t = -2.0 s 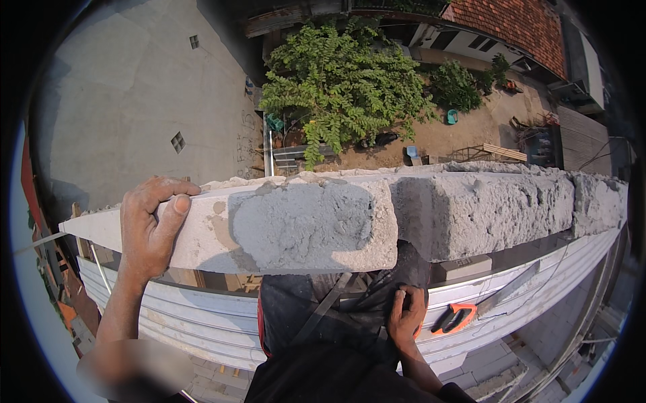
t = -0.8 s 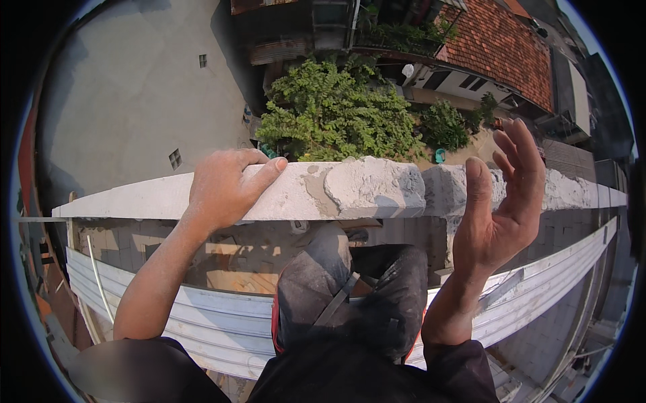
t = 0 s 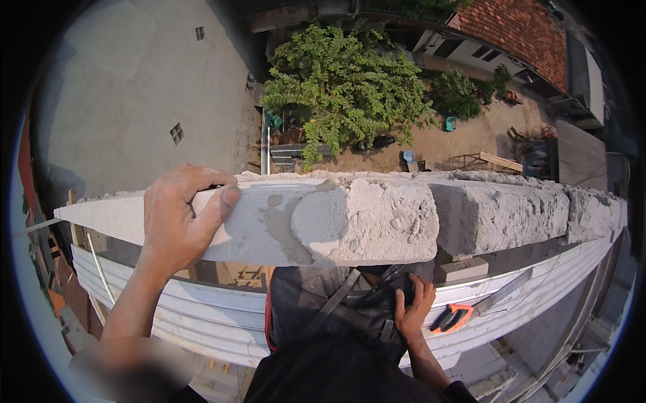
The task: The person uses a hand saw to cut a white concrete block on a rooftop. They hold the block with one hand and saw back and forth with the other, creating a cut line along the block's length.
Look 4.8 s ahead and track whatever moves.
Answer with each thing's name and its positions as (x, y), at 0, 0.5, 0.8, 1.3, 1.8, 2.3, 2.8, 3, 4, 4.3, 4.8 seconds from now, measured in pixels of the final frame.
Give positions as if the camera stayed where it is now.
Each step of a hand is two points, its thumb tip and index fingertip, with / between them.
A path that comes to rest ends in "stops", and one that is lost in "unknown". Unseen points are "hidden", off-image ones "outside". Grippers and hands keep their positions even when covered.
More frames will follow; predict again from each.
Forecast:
hand saw with orange and black handle: (485, 304) (485, 304) (485, 304) (485, 304) (485, 304) (485, 304) (485, 304) (485, 304) (490, 316) (498, 347) outside
left hand: (233, 193)/(227, 186) (233, 196)/(226, 188) (232, 194)/(226, 187) (234, 192)/(226, 188) (235, 192)/(225, 188) (234, 188)/(226, 188) (233, 188)/(226, 186) (233, 187)/(225, 185) (234, 134)/(226, 110) (362, 201)/(327, 110) (360, 199)/(325, 110)
right hand: (397, 291)/(413, 275) (399, 291)/(413, 276) (400, 291)/(413, 276) (400, 291)/(412, 276) (399, 291)/(412, 276) (400, 291)/(412, 276) (399, 291)/(411, 276) (401, 291)/(412, 276) (447, 303)/(458, 302) (478, 341)/(477, 334) outside/(454, 402)

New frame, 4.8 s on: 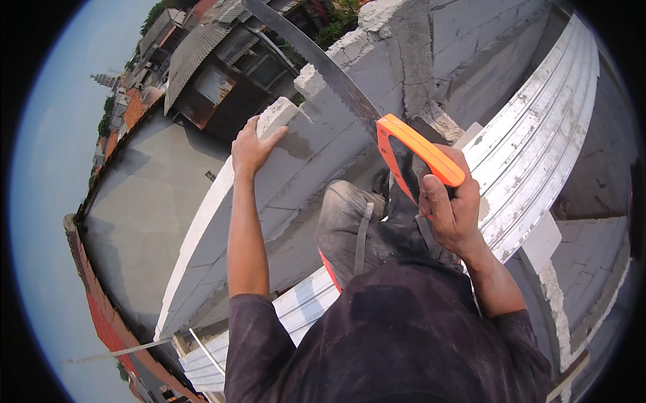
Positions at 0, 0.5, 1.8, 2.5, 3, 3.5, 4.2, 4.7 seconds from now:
hand saw with orange and black handle: (355, 101) (313, 109) (289, 105) (277, 66) (279, 83) (291, 101) (272, 64) (278, 63)
right hand: (428, 174)/(424, 151) (353, 143)/(354, 135) (335, 130)/(339, 119) (324, 103)/(326, 93) (326, 105)/(327, 100) (325, 117)/(330, 113) (314, 89)/(319, 85) (321, 94)/(323, 90)

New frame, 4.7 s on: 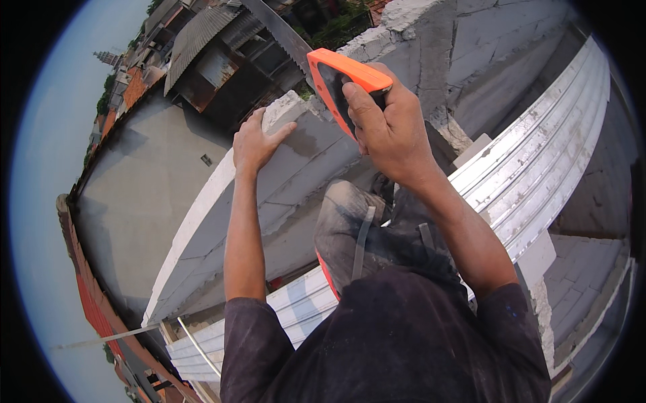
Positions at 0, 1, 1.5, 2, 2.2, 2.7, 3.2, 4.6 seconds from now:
hand saw with orange and black handle: (302, 54) (312, 103) (313, 106) (311, 111) (296, 89) (315, 109) (309, 104) (386, 83)
left hand: (294, 125)/(262, 111) (292, 124)/(262, 108) (294, 123)/(263, 107) (298, 123)/(263, 107) (297, 126)/(263, 111) (300, 123)/(265, 107) (297, 124)/(263, 109) (273, 90)/(268, 86)
right hand: (343, 95)/(343, 89) (346, 117)/(349, 114) (345, 128)/(351, 123) (351, 143)/(354, 134) (341, 136)/(345, 121) (345, 143)/(352, 133) (345, 136)/(353, 130) (451, 161)/(436, 141)

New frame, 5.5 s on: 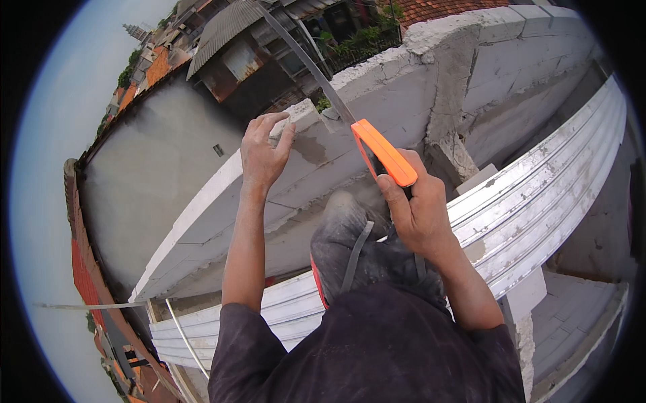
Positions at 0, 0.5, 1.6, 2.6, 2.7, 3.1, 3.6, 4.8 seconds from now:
hand saw with orange and black handle: (343, 111) (328, 115) (335, 123) (322, 127) (330, 110) (241, 99) (204, 129) hidden
left hand: (294, 125)/(287, 114) (281, 116)/(275, 119) (279, 115)/(275, 118) (278, 118)/(267, 116) (269, 123)/(249, 114) (286, 276)/(264, 280) (294, 293)/(274, 296) (294, 288)/(275, 290)
right hand: (380, 178)/(386, 163) (359, 151)/(364, 152) (361, 154)/(369, 151) (390, 175)/(386, 180) (396, 178)/(393, 177) (286, 140)/(292, 136) (241, 158)/(241, 134) (236, 165)/(224, 156)

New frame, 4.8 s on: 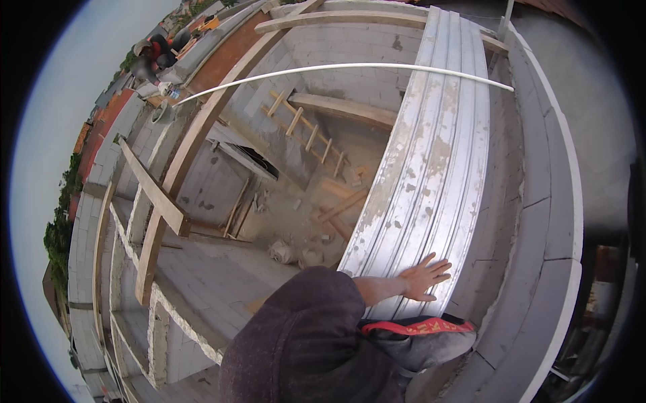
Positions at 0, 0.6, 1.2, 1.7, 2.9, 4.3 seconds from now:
right hand: outside outside outside outside (515, 402)/outside outside

